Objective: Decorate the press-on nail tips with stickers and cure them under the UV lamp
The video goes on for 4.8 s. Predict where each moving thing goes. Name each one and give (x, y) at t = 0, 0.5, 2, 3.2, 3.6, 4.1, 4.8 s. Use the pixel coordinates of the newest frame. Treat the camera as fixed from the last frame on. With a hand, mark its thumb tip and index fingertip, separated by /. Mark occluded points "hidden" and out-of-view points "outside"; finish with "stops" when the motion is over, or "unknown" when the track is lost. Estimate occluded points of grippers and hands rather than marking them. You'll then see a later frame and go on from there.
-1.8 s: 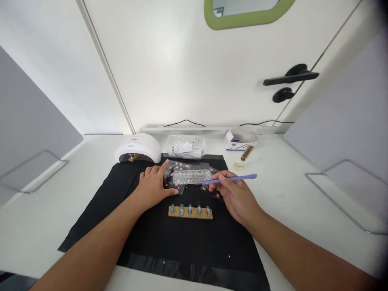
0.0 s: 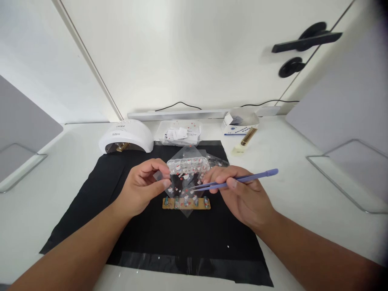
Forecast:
purple tweezers: (235, 181) (236, 177) hidden (240, 206) (238, 204) (235, 201) (235, 201)
clear nail sticker sheet: (187, 181) (184, 170) (195, 175) (190, 184) (189, 185) stops
left hand: (170, 182)/(168, 175) (172, 186)/(171, 170) (178, 199)/(184, 183) (182, 200)/(186, 193) (184, 201)/(187, 194) (184, 203)/(187, 197) (185, 203)/(188, 199)
right hand: (227, 177)/(219, 182) (231, 172)/(223, 175) unknown

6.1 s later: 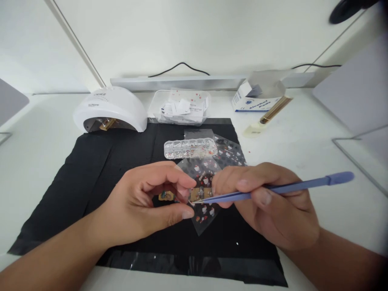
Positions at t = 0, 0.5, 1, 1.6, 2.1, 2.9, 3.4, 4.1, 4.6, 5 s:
purple tweezers: (273, 191) (275, 195) (262, 198) (257, 194) (247, 189) (243, 186) (242, 186) (242, 185) (242, 179) (256, 169)
wooden strip with press-on nail tips: (190, 195) (190, 195) (190, 195) (189, 199) (190, 194) (189, 194) (190, 194) (188, 197) (191, 197) (199, 194)
clear nail sticker sheet: (199, 194) (179, 143) (176, 138) stops
left hand: (191, 212)/(202, 188) (165, 155)/(165, 142) (151, 188)/(164, 181) (172, 204)/(170, 198) (176, 202)/(173, 197) (176, 202)/(173, 197) (176, 203)/(173, 196) (173, 192)/(182, 200) (172, 191)/(182, 200) (173, 194)/(186, 203)
right hand: (256, 189)/(240, 189) (248, 190)/(234, 193) (225, 189)/(213, 193) (218, 188)/(207, 195) (212, 185)/(202, 191) (211, 182)/(201, 189) (210, 182)/(202, 190) (210, 181)/(202, 189) (212, 178)/(207, 189) (232, 166)/(226, 174)

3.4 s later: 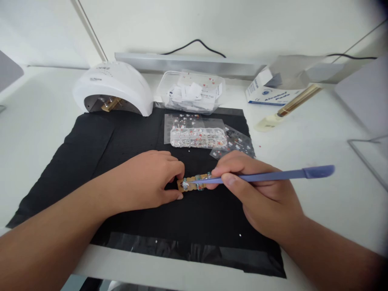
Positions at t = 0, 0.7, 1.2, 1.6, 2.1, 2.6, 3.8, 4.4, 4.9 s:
purple tweezers: (261, 177) (260, 176) (260, 171) (280, 160) (288, 163) (284, 161) (286, 148) stops
wooden strip with press-on nail tips: (201, 182) (203, 183) (205, 182) (210, 180) stops
left hand: (180, 192)/(177, 184) (179, 179)/(189, 188) (178, 179)/(189, 188) (179, 182)/(192, 192) (173, 181)/(188, 193) (176, 183)/(187, 191) (183, 181)/(190, 189) (181, 179)/(188, 189) (179, 180)/(188, 186)
right hand: (222, 172)/(213, 179) (222, 170)/(213, 178) (224, 168)/(218, 178) (249, 155)/(243, 163) (261, 156)/(251, 165) (261, 152)/(252, 163) (277, 134)/(264, 147) (275, 136)/(266, 146) (271, 137)/(264, 146)

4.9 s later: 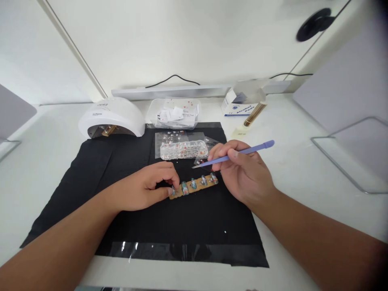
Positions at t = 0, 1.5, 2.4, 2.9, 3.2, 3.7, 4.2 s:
purple tweezers: (234, 155) (233, 157) (251, 135) (243, 135) (240, 134) (241, 132) (254, 130)
clear sticker sheet with red and white cartoons: (208, 153) (208, 153) (216, 160) (215, 160) (214, 160) (217, 156) (218, 149)
left hand: (169, 189)/(176, 193) (169, 192)/(176, 194) (171, 191)/(173, 190) (165, 177)/(169, 178) (188, 165)/(188, 159) (209, 160)/(206, 153) (214, 157)/(215, 155)
right hand: (225, 147)/(221, 155) (221, 150)/(218, 158) (233, 129)/(231, 134) (228, 128)/(221, 133) (226, 130)/(218, 133) (228, 125)/(222, 128) (241, 119)/(235, 123)

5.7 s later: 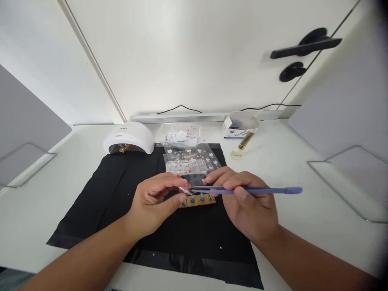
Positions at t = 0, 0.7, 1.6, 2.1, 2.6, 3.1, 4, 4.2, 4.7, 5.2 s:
purple tweezers: (244, 191) (249, 204) (238, 202) (243, 198) (242, 203) (238, 203) (234, 192) (231, 189) (227, 186) (223, 183)
clear sticker sheet with red and white cartoons: (195, 165) (188, 167) (186, 169) (190, 167) (189, 169) (189, 169) (185, 166) stops
left hand: (185, 199)/(190, 183) (181, 194)/(189, 184) (184, 201)/(193, 193) (185, 195)/(193, 186) (183, 193)/(190, 189) (183, 194)/(189, 188) (174, 181)/(179, 168) (163, 174)/(169, 161) (184, 208)/(183, 196) (183, 206)/(183, 199)
right hand: (236, 187)/(226, 189) (233, 203)/(222, 199) (230, 201)/(217, 199) (232, 197)/(220, 195) (227, 205)/(216, 201) (225, 205)/(214, 200) (220, 190)/(211, 188) (214, 187)/(206, 187) (208, 185)/(201, 186) (206, 181)/(203, 182)

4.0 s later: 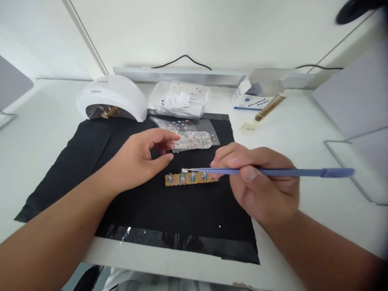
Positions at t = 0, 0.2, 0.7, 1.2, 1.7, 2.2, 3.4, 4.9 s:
purple tweezers: (270, 172) (256, 167) (245, 163) (239, 158) (237, 158) (237, 158) (239, 157) (246, 142)
left hand: (170, 154)/(177, 139) (156, 145)/(165, 129) (181, 186)/(180, 172) (180, 183)/(180, 176) (180, 182)/(179, 176) (181, 182)/(179, 176) (182, 181)/(184, 181) (185, 182)/(178, 178)
right hand: (240, 168)/(229, 165) (228, 163)/(217, 164) (215, 161)/(208, 162) (213, 156)/(210, 157) (212, 157)/(208, 157) (212, 157)/(208, 157) (212, 156)/(209, 156) (231, 132)/(228, 138)

